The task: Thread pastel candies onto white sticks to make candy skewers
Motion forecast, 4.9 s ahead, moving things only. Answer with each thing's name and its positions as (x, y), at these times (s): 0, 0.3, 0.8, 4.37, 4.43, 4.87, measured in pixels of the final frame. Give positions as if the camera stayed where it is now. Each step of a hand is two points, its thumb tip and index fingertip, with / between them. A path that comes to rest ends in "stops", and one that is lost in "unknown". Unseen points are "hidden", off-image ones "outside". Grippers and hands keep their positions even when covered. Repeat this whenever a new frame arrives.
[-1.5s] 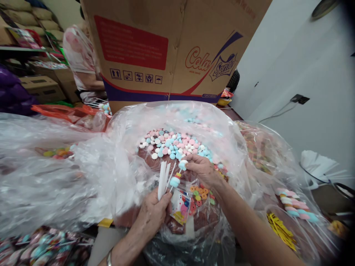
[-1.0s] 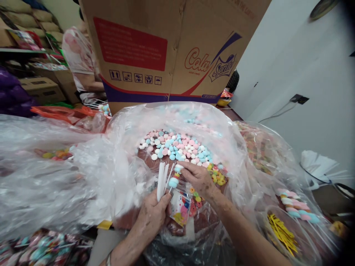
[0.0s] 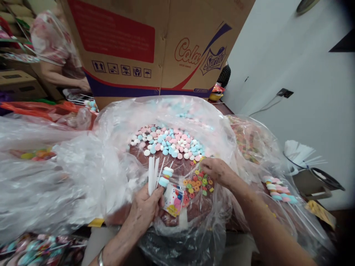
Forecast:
right hand: (200, 162)/(197, 166) (202, 174)/(202, 178) (199, 170)/(198, 174) (178, 160)/(173, 161) (179, 163)/(174, 165) (185, 160)/(181, 160)

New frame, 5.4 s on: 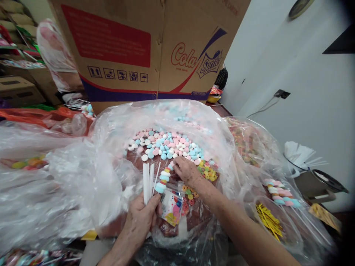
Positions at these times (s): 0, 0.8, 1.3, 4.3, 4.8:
blue and white candy skewer: (161, 187) (161, 187) (163, 187) (283, 198) (281, 197)
right hand: (175, 165)/(173, 167) (173, 169)/(168, 171) (174, 164)/(174, 161) (289, 193)/(282, 191) (266, 199)/(263, 203)

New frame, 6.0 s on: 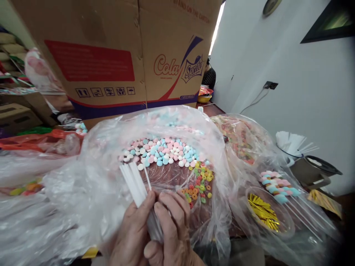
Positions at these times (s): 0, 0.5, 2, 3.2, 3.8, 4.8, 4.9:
bundle of white sticks: (136, 186) (133, 191) (143, 193) (145, 192) (147, 191) (157, 192) (157, 192)
white skewer stick: (148, 178) (146, 182) (156, 187) (157, 190) (158, 190) (167, 192) (167, 192)
left hand: (157, 191)/(156, 191) (153, 195)/(153, 212) (157, 200)/(157, 221) (157, 200)/(157, 219) (159, 201)/(159, 205) (164, 204)/(164, 213) (164, 204)/(164, 212)
right hand: (152, 254)/(156, 208) (182, 170)/(179, 167) (186, 173)/(183, 176) (175, 182)/(169, 183) (173, 183)/(170, 187) (173, 176)/(170, 170) (173, 178)/(169, 171)

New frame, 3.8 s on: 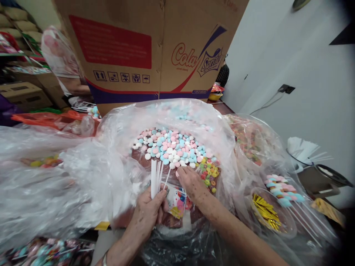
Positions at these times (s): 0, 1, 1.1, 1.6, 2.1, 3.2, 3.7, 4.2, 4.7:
bundle of white sticks: (156, 178) (166, 180) (165, 180) (162, 180) (159, 180) (160, 180) (164, 181) (165, 181) (160, 180)
white skewer stick: (167, 179) (175, 181) (175, 182) (171, 182) (170, 181) (171, 180) (174, 182) (174, 183) (170, 181)
pair of pink candies: (178, 173) (182, 167) (181, 168) (177, 170) (169, 183) (170, 183) (173, 185) (173, 184) (169, 183)
green ring candy: hidden hidden hidden hidden hidden hidden (190, 164) (180, 171) (172, 176)
left hand: (168, 188)/(166, 192) (172, 192)/(171, 200) (172, 192)/(171, 199) (170, 191)/(168, 197) (169, 190)/(165, 203) (170, 191)/(166, 203) (171, 193)/(169, 201) (171, 193)/(168, 202) (169, 191)/(167, 199)
right hand: (180, 174)/(176, 177) (183, 167)/(179, 161) (182, 168)/(178, 162) (180, 172)/(172, 166) (181, 177)/(173, 172) (204, 167)/(201, 168) (191, 166)/(189, 162) (183, 173)/(177, 171) (195, 162)/(190, 161)

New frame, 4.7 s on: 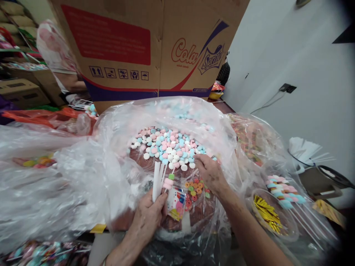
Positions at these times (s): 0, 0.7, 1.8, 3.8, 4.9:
pair of white candies: hidden hidden (181, 174) (182, 166) (171, 181)
right hand: (195, 163)/(190, 161) (190, 167)/(185, 167) (183, 174)/(179, 174) (183, 167)/(180, 162) (175, 184)/(165, 176)

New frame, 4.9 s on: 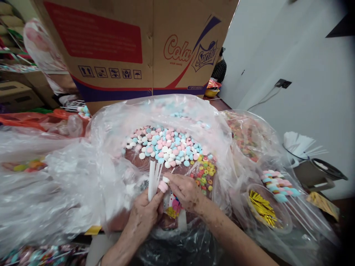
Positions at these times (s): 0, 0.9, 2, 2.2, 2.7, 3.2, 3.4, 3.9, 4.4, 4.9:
yellow ring candy: hidden hidden (176, 166) (174, 168) (173, 170) (169, 171) stops
right hand: (170, 182)/(161, 175) (195, 160)/(193, 162) (176, 166)/(177, 165) (176, 170)/(173, 166) (177, 173)/(168, 171) (181, 167)/(172, 163) (183, 162)/(179, 164) (192, 159)/(190, 158) (191, 162)/(186, 164) (188, 164)/(184, 164)

